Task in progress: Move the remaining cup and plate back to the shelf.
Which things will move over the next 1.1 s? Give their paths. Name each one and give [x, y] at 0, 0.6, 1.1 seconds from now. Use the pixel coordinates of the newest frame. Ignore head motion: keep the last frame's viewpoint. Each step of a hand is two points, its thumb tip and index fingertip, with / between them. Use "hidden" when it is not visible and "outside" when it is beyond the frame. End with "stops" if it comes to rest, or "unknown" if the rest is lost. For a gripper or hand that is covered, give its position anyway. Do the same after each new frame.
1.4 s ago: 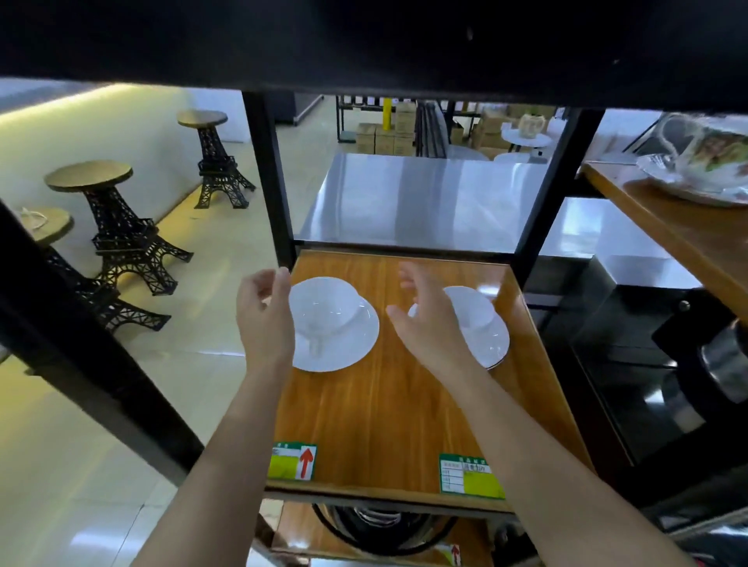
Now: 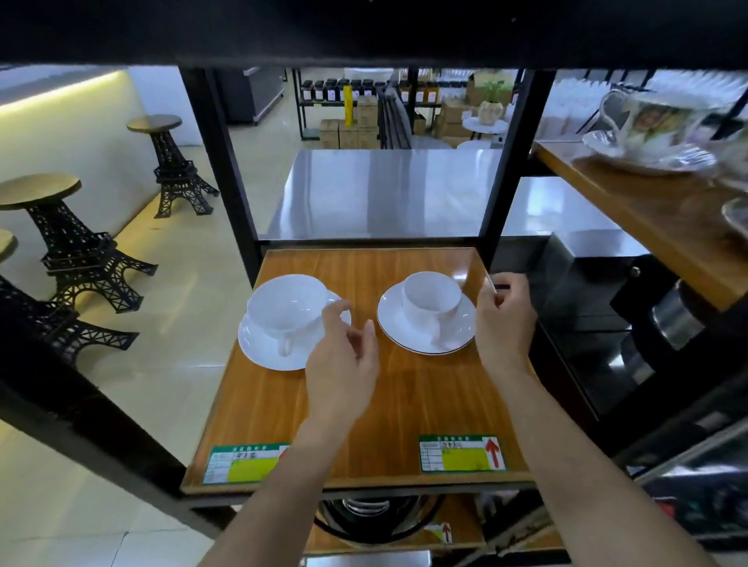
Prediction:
left hand: [369, 320]/[352, 300] [408, 330]/[378, 308] [408, 333]/[376, 309]
right hand: [489, 283]/[493, 275] [457, 324]/[463, 312] [461, 329]/[469, 312]

